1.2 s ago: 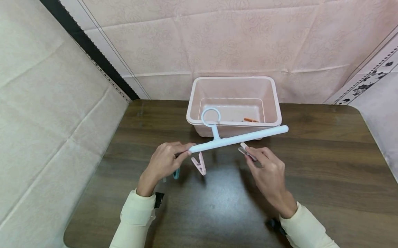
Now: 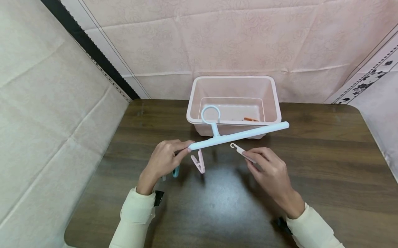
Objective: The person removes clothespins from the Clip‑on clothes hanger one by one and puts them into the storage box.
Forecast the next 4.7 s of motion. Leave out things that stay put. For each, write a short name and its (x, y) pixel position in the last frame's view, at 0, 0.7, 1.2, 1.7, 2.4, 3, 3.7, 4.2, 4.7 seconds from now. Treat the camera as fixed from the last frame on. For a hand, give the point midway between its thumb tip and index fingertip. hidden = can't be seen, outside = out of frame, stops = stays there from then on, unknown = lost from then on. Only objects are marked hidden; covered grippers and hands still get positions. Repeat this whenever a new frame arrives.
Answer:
white clothespin: (244, 153) (247, 148) (253, 126) (257, 110) (254, 100) (243, 118) stops
right hand: (244, 156) (245, 148) (253, 128) (259, 111) (254, 99) (254, 97) (247, 110) (252, 129) (254, 138)

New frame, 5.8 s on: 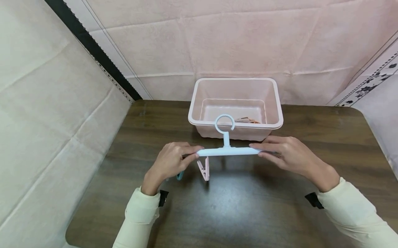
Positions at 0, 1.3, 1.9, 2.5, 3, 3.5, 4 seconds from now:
light blue clip-on clothes hanger: (227, 151) (244, 151) (249, 150) (253, 147) stops
light blue clothespin: (167, 180) (179, 168) (183, 162) (185, 154) (185, 150) stops
teal clothespin: (180, 176) (194, 164) (198, 160) (201, 155) stops
left hand: (200, 153) (199, 144) (190, 140) (181, 140) (182, 146) (185, 148) (185, 149)
right hand: (254, 151) (272, 155) (277, 155) (281, 154) stops

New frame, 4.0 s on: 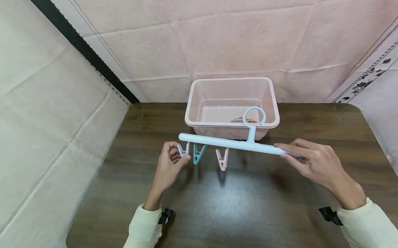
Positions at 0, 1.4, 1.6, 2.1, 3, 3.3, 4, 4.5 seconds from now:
light blue clothespin: (183, 151) (180, 151) (180, 151) (181, 147) (179, 150) (178, 149) (178, 146) (180, 138)
left hand: (182, 151) (176, 148) (178, 150) (179, 149) (173, 153) (173, 152) (178, 147) (182, 138)

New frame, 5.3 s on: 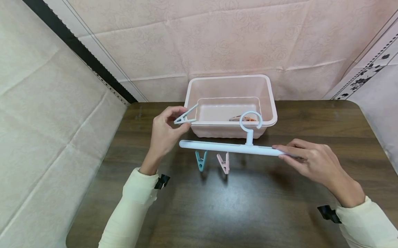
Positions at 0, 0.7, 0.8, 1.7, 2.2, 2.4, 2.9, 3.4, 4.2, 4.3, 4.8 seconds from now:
light blue clip-on clothes hanger: (249, 149) (249, 150) (249, 150) (250, 153) (250, 152) (250, 152) (250, 149) (250, 145) (251, 142) stops
light blue clothespin: (185, 117) (191, 105) (192, 104) (201, 103) (209, 119) stops
teal clothespin: (201, 161) (202, 163) (202, 163) (204, 165) (203, 165) (204, 164) (204, 161) (203, 153) (203, 149) stops
left hand: (186, 116) (193, 105) (194, 105) (200, 104) (200, 104) (200, 104) (202, 107) (201, 118) (198, 137) (198, 139) (200, 144)

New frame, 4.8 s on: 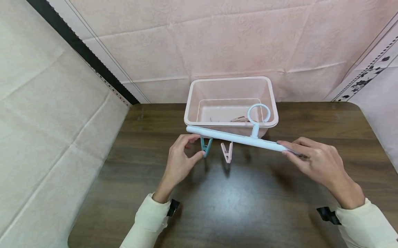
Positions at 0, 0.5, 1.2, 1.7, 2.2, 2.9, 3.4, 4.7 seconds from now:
left hand: (201, 145) (202, 147) (203, 148) (202, 147) (201, 146) (204, 152) stops

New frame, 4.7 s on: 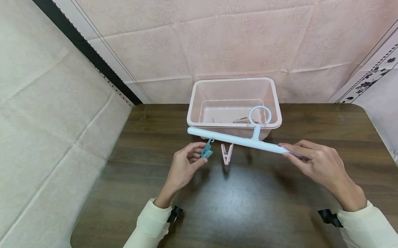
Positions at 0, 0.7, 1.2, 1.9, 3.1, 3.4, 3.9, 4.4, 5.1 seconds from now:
light blue clip-on clothes hanger: (254, 143) (254, 145) (254, 145) (255, 147) (258, 150) (260, 151) (260, 150) stops
teal clothespin: (207, 150) (206, 142) (205, 129) (206, 114) (209, 103) (212, 102) (218, 119) stops
left hand: (206, 152) (205, 145) (204, 133) (203, 117) (205, 105) (208, 105) (207, 105) (208, 106) (216, 110)
right hand: (282, 151) (281, 151) (282, 152) (283, 153) (286, 156) (288, 157) (289, 157) (288, 156) (286, 154)

